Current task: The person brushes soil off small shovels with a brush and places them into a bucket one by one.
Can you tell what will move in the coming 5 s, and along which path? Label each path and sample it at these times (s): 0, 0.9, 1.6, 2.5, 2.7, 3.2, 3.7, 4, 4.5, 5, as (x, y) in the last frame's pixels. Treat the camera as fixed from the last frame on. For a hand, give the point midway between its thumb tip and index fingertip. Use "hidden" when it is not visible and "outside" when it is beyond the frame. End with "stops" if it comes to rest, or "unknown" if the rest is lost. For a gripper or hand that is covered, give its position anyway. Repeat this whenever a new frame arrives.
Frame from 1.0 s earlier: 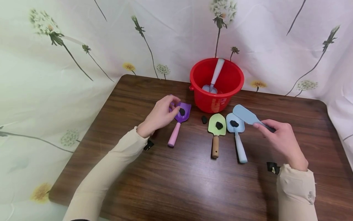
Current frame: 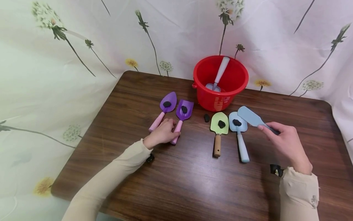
light blue brush: (256, 120) (256, 122) (256, 122) (246, 121) (240, 120) (216, 125) (206, 128) stops
purple square shovel with pink handle: (181, 121) (181, 121) (182, 122) (186, 127) (187, 128) (191, 131) stops
black lump of soil: (184, 110) (184, 111) (184, 112) (190, 115) (190, 116) (195, 116) stops
left hand: (171, 129) (175, 131) (176, 133) (179, 141) (179, 143) (183, 147) (184, 149) stops
right hand: (253, 129) (252, 129) (252, 130) (243, 129) (237, 128) (215, 132) (204, 134) (202, 134) stops

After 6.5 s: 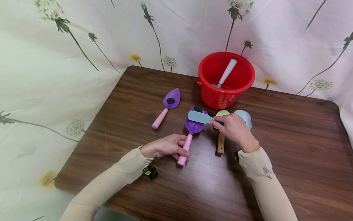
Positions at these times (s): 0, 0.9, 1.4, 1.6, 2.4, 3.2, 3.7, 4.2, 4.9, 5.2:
light blue brush: (207, 119) (205, 114) (206, 109) (206, 108) (204, 117) (202, 123) (207, 115) (210, 107) (202, 121) (205, 112)
purple square shovel with pink handle: (190, 134) (188, 133) (187, 134) (187, 133) (187, 130) (186, 127) (186, 127) (187, 129) (189, 130) (190, 131)
left hand: (182, 151) (180, 150) (179, 151) (180, 150) (179, 147) (181, 143) (180, 144) (181, 145) (182, 147) (183, 149)
right hand: (203, 123) (201, 117) (202, 115) (201, 116) (200, 121) (200, 128) (205, 120) (207, 116) (199, 124) (203, 116)

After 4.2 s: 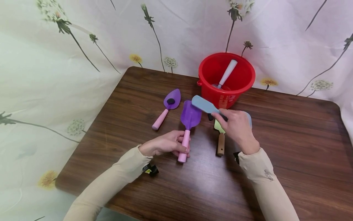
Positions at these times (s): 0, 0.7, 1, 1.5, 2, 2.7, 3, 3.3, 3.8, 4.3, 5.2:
light blue brush: (210, 108) (202, 121) (206, 112) (217, 103) (205, 121) (209, 111) (204, 122) (207, 114) (208, 115) (210, 119) (203, 123)
right hand: (207, 117) (200, 124) (203, 117) (213, 110) (202, 124) (206, 118) (201, 126) (205, 119) (205, 121) (208, 124) (200, 128)

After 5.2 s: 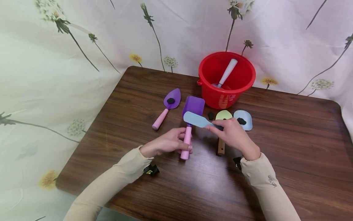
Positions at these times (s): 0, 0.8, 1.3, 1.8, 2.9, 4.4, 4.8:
light blue brush: (203, 122) (213, 109) (204, 121) (212, 110) (211, 112) (214, 111) (221, 108)
left hand: (185, 141) (184, 146) (185, 145) (183, 148) (184, 146) (182, 146) (181, 143)
right hand: (200, 128) (210, 114) (203, 124) (210, 115) (209, 119) (211, 118) (218, 116)

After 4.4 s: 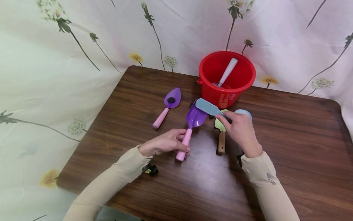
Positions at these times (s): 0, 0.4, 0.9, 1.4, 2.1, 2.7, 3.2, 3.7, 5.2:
light blue brush: (214, 110) (222, 107) (222, 108) (205, 121) (210, 120) (211, 114) (204, 119) (220, 106) (222, 105)
purple square shovel with pink handle: (190, 128) (188, 127) (183, 120) (188, 122) (188, 132) (188, 131) (191, 131) (193, 133) (189, 127)
left hand: (183, 145) (181, 142) (177, 135) (182, 133) (180, 146) (181, 145) (183, 144) (184, 145) (184, 140)
right hand: (211, 117) (219, 115) (218, 116) (202, 127) (206, 126) (208, 123) (202, 125) (217, 113) (217, 113)

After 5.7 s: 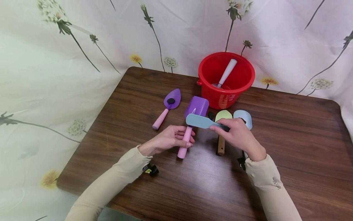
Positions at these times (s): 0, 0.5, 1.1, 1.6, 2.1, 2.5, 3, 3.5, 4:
light blue brush: (206, 123) (215, 115) (215, 110) (205, 123) (218, 108) (204, 124) (202, 124) (212, 111) (216, 110)
purple square shovel with pink handle: (190, 126) (189, 129) (190, 128) (191, 130) (190, 132) (190, 130) (191, 132) (192, 135) (189, 130)
left hand: (185, 141) (183, 145) (184, 143) (184, 144) (183, 146) (184, 143) (184, 145) (182, 149) (183, 144)
right hand: (206, 129) (212, 123) (213, 120) (203, 129) (215, 116) (204, 130) (201, 129) (210, 118) (214, 119)

